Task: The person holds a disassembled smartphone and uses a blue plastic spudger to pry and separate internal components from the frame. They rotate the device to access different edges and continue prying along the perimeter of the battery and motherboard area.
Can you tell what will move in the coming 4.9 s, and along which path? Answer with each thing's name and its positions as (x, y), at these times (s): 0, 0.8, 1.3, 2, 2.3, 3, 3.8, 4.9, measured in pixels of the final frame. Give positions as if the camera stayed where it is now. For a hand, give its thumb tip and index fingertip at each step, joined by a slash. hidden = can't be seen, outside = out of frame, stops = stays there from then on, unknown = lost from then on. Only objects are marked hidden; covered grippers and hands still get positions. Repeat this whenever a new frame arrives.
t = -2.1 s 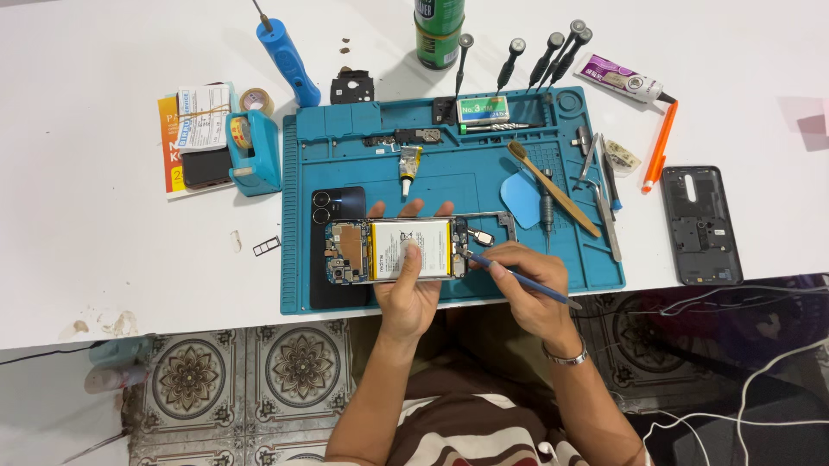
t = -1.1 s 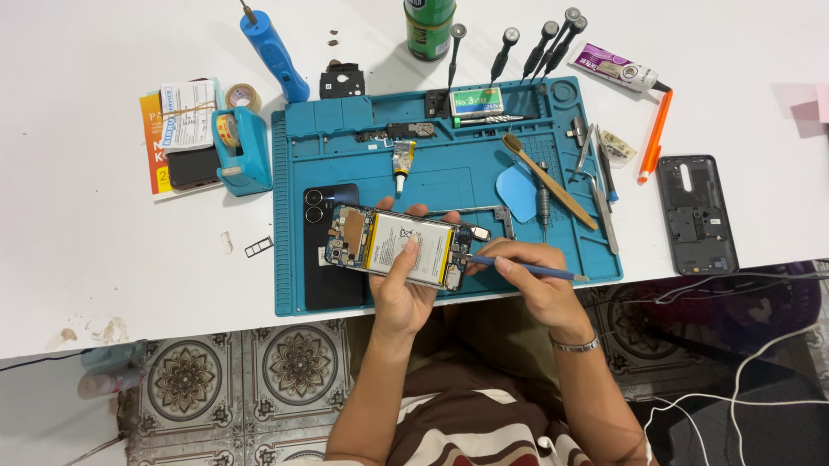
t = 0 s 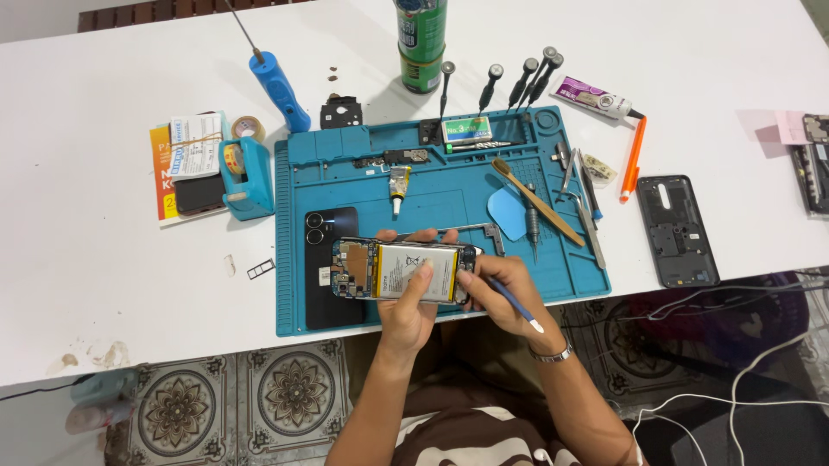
blue spudger: (510, 299) (512, 305) (513, 305) (522, 292) (580, 238) (581, 243) (500, 281) (498, 285)
left hand: (426, 267)/(397, 231) (425, 270)/(413, 236) (425, 271)/(416, 240) (419, 268)/(404, 221) (420, 266)/(407, 220) (427, 264)/(408, 213) (415, 256)/(399, 219) (413, 299)/(398, 225)
right hand: (458, 275)/(463, 291) (463, 285)/(452, 303) (462, 289)/(456, 308) (483, 271)/(480, 289) (544, 231)/(563, 219) (555, 223)/(566, 215) (474, 271)/(469, 254) (480, 269)/(471, 252)

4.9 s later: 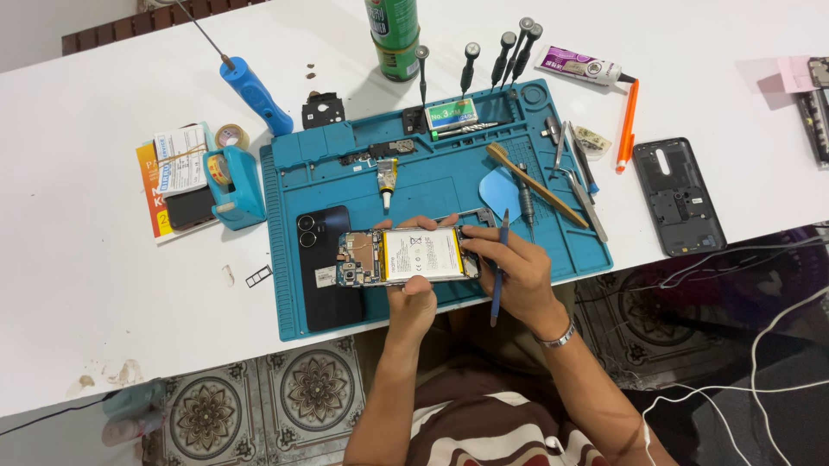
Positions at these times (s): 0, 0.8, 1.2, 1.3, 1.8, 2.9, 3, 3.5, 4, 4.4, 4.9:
opened smartphone with exposed battery: (408, 256) (406, 252) (412, 252) (413, 249) (411, 246) (398, 259) (385, 262) stops
blue spudger: (500, 269) (496, 270) (504, 271) (506, 269) (503, 263) (515, 263) (520, 268) (518, 270) (508, 272) stops
left hand: (413, 292)/(393, 219) (406, 275)/(395, 214) (431, 287)/(396, 211) (437, 271)/(399, 214) (430, 264)/(399, 211) (415, 266)/(386, 215) (400, 264)/(356, 219) (425, 253)/(370, 220) (424, 255)/(376, 227) (429, 255)/(381, 225) (428, 254)/(382, 225)
right hand: (481, 255)/(469, 239) (477, 259)/(465, 243) (485, 252)/(473, 241) (487, 250)/(475, 239) (485, 252)/(472, 239) (473, 274)/(482, 235) (485, 268)/(482, 230) (488, 261)/(480, 247) (483, 269)/(471, 247) (483, 266)/(470, 253) (477, 266)/(470, 253)

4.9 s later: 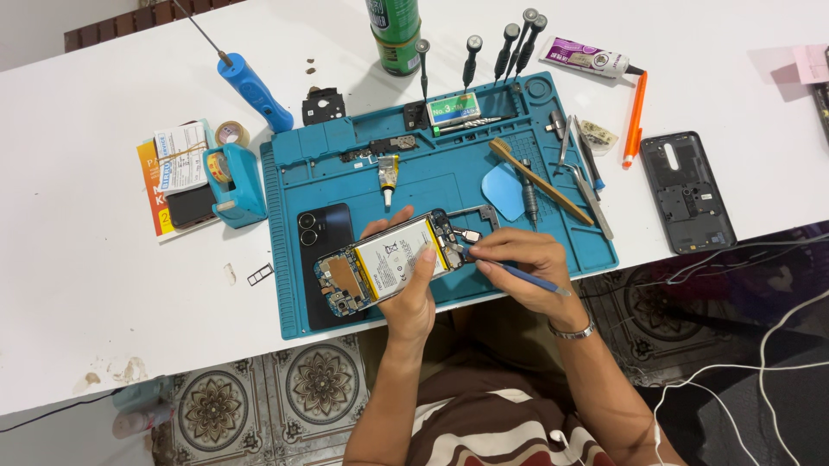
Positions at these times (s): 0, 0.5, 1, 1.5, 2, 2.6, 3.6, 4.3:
opened smartphone with exposed battery: (389, 263) (391, 259) (389, 263) (389, 262) (388, 264) (411, 272) (414, 272) (421, 263)
blue spudger: (514, 271) (518, 264) (514, 263) (515, 263) (548, 259) (529, 273) stops
left hand: (430, 252)/(384, 222) (431, 249)/(389, 218) (430, 253)/(385, 222) (429, 254)/(385, 222) (430, 258)/(385, 227) (457, 272)/(427, 232) (460, 275)/(433, 230) (464, 267)/(447, 226)
right hand: (479, 263)/(473, 250) (486, 258)/(477, 244) (483, 259)/(485, 260) (486, 261)/(487, 262) (523, 237)/(500, 200) (482, 266)/(484, 257) (480, 267)/(490, 263) (481, 262)/(491, 269)

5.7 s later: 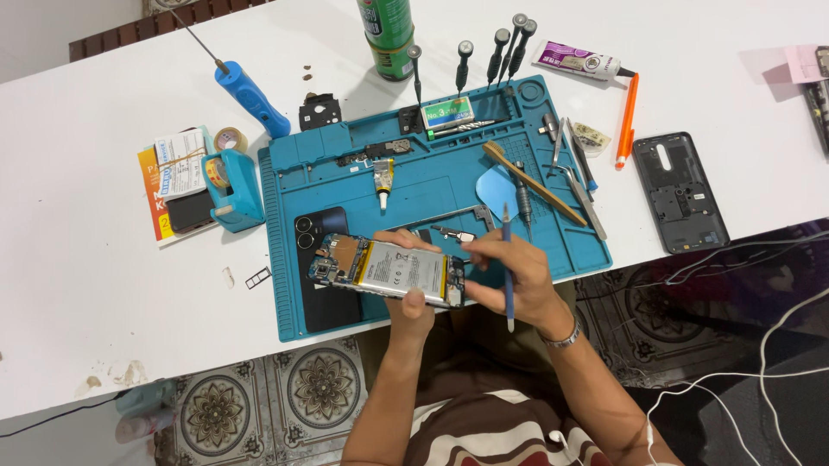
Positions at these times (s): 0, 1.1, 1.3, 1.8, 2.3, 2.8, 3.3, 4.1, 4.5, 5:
blue spudger: (508, 269) (504, 292) (499, 291) (496, 287) (497, 278) (499, 276) (492, 279) (502, 283) (503, 280) (500, 273)
left hand: (420, 294)/(409, 247) (393, 348)/(408, 239) (409, 321)/(402, 246) (415, 304)/(404, 250) (425, 295)/(402, 247) (420, 291)/(407, 244) (418, 292)/(403, 248) (433, 296)/(415, 247) (435, 294)/(417, 247) (437, 283)/(415, 244)
right hand: (462, 284)/(467, 247) (462, 307)/(459, 285) (463, 297)/(453, 281) (467, 292)/(455, 275) (476, 278)/(459, 265) (462, 281)/(461, 265) (472, 283)/(455, 268) (466, 279)/(466, 270) (468, 278)/(468, 267) (474, 278)/(468, 261)

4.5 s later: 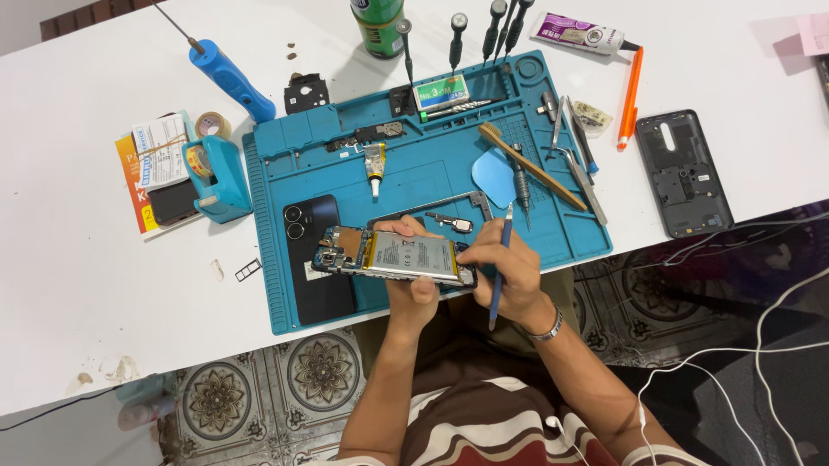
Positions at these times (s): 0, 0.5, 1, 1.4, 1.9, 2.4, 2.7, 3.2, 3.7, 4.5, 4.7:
opened smartphone with exposed battery: (396, 256) (398, 252) (397, 250) (399, 250) (398, 252) (398, 252) (401, 253) (400, 253) (399, 253) (407, 273) (407, 273)
left hand: (430, 284)/(412, 234) (433, 271)/(410, 231) (431, 265)/(408, 228) (431, 271)/(412, 229) (428, 273)/(416, 229) (426, 274)/(413, 231) (431, 273)/(415, 230) (430, 272)/(414, 229) (429, 271)/(414, 229) (443, 278)/(419, 237) (442, 278)/(420, 237)
right hand: (464, 265)/(465, 255) (471, 265)/(465, 248) (466, 256)/(461, 238) (465, 259)/(464, 241) (465, 263)/(465, 251) (464, 266)/(465, 253) (469, 267)/(467, 254) (468, 263)/(467, 254) (462, 262)/(470, 254) (462, 254)/(479, 242) (461, 254)/(476, 243)

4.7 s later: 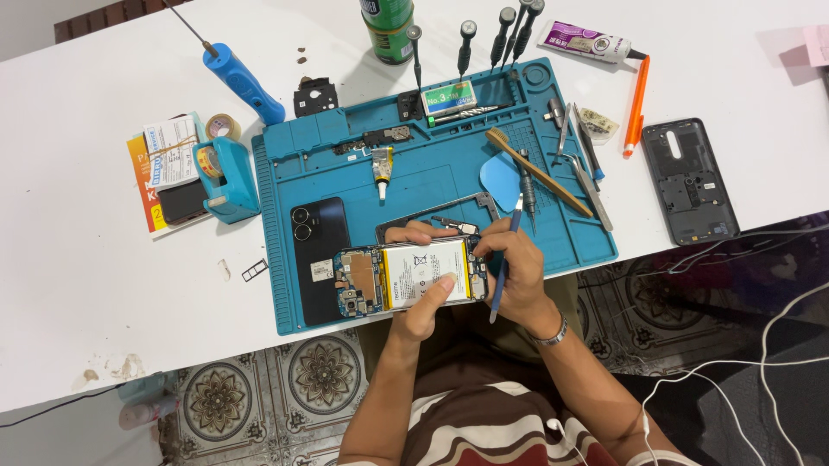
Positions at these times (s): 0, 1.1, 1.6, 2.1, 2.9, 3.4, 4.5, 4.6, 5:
opened smartphone with exposed battery: (412, 276) (405, 241) (387, 237) (398, 235) (453, 237) (449, 238) (391, 219) (375, 215) (363, 222)
blue spudger: (506, 260) (500, 268) (481, 277) (513, 272) (508, 258) (500, 262) (527, 230) (526, 223) (534, 233)
left hand: (446, 282)/(426, 240) (363, 277)/(409, 200) (396, 242)/(402, 193) (410, 236)/(418, 194) (468, 263)/(480, 243) (461, 267)/(475, 249) (338, 223)/(404, 186) (323, 220)/(384, 177) (319, 233)/(359, 188)
right hand: (465, 258)/(480, 248) (474, 258)/(482, 260) (447, 278)/(457, 268) (485, 254)/(473, 243) (479, 241)/(473, 219) (475, 245)/(454, 237) (502, 201)/(484, 181) (498, 193)/(479, 176) (497, 201)/(500, 185)

